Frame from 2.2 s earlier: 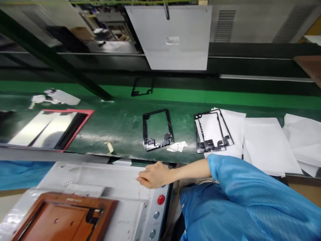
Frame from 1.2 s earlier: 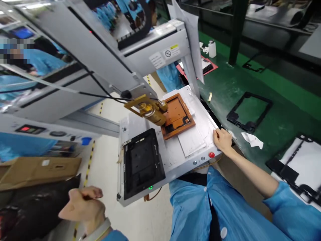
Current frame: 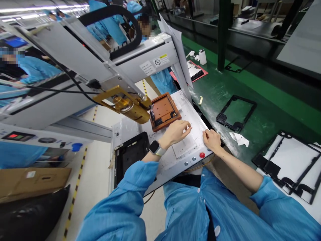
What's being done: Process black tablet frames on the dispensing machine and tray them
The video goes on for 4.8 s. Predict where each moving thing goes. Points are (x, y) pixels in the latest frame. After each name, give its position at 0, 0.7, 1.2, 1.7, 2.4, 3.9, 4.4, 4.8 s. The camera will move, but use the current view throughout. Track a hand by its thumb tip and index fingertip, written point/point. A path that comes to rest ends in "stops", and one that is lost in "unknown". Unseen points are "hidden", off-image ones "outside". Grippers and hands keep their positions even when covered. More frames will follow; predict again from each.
orange hinged fixture lid: (165, 112) (170, 128) (148, 138) (131, 144) (141, 139) (138, 140) (135, 143) (130, 142)
black tablet frame: (165, 112) (165, 112) (165, 112) (173, 141) (175, 136) (312, 102) (295, 99) (295, 99)
black tablet frame: (236, 113) (236, 113) (236, 113) (236, 113) (236, 113) (236, 113) (235, 112) (172, 138)
left hand: (191, 128)/(189, 130) (185, 118)/(184, 119) (169, 121)/(161, 133) (130, 123)/(142, 136) (153, 121)/(146, 109) (155, 159)/(149, 144) (152, 159)/(148, 148) (143, 160)/(141, 149)
right hand: (204, 132)/(205, 137) (206, 130)/(208, 137) (180, 156)/(178, 151) (184, 157)/(185, 155) (196, 165)/(192, 164) (294, 111)/(295, 110) (229, 123)/(228, 122) (182, 156)/(182, 157)

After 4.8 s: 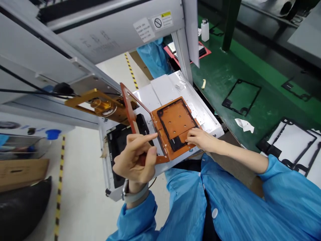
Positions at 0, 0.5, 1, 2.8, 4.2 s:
orange hinged fixture lid: (140, 124) (171, 116) hidden (181, 128) (181, 128)
black tablet frame: (287, 144) (287, 144) (287, 144) (295, 148) (280, 141)
black tablet frame: (298, 149) (298, 149) (298, 149) (289, 148) (277, 140)
bunch of white sheets: (298, 151) (298, 151) (298, 151) outside hidden
left hand: (155, 146)/(155, 133) (195, 135)/(195, 136) unknown
right hand: (188, 143)/(187, 144) (186, 153)/(183, 143) (255, 173)/(253, 164) outside outside

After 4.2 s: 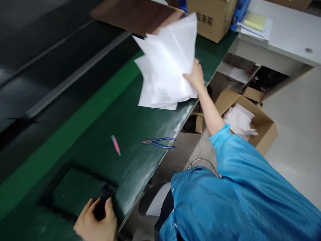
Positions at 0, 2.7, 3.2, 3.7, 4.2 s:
black tablet frame: (78, 194) (57, 209) (50, 209) stops
black tablet frame: (79, 195) (63, 206) (55, 206) stops
left hand: (111, 198)/(102, 199) (109, 189)/(106, 184) (109, 191)/(106, 186) (103, 199)/(103, 193) (76, 238)/(74, 231)

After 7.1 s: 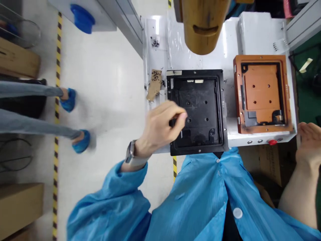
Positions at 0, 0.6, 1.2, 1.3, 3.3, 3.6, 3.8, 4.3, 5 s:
black hinged fixture lid: (197, 111) (200, 112) (129, 115) (128, 115) hidden hidden hidden (204, 128) hidden
black tablet frame: hidden hidden hidden hidden (318, 127) (318, 127) outside outside (199, 115)
black tablet frame: (197, 112) (197, 112) (199, 116) (203, 118) outside outside stops
left hand: (185, 114)/(185, 120) (234, 108)/(228, 108) unknown
right hand: outside/(311, 123) (266, 146)/(257, 142) (205, 142)/(205, 146) (210, 142)/(208, 146) outside outside (314, 137)/(315, 135) (320, 166)/outside (200, 147)/(194, 140)

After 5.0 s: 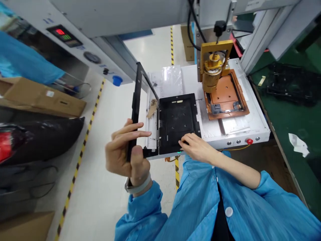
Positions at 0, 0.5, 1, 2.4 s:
black hinged fixture lid: (144, 112) (204, 120) (204, 123) (204, 123)
black tablet frame: (178, 123) (198, 123) stops
left hand: (142, 143)/(139, 136) (202, 145)/(203, 145) unknown
right hand: (183, 149)/(179, 144) (294, 161)/(288, 153) outside outside

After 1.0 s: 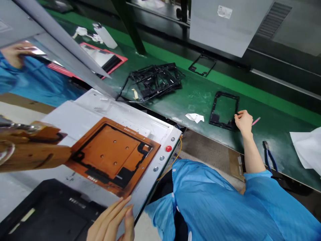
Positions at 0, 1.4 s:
black tablet frame: (224, 110) (145, 128)
right hand: (236, 115)/(238, 113) (179, 131)/(181, 124)

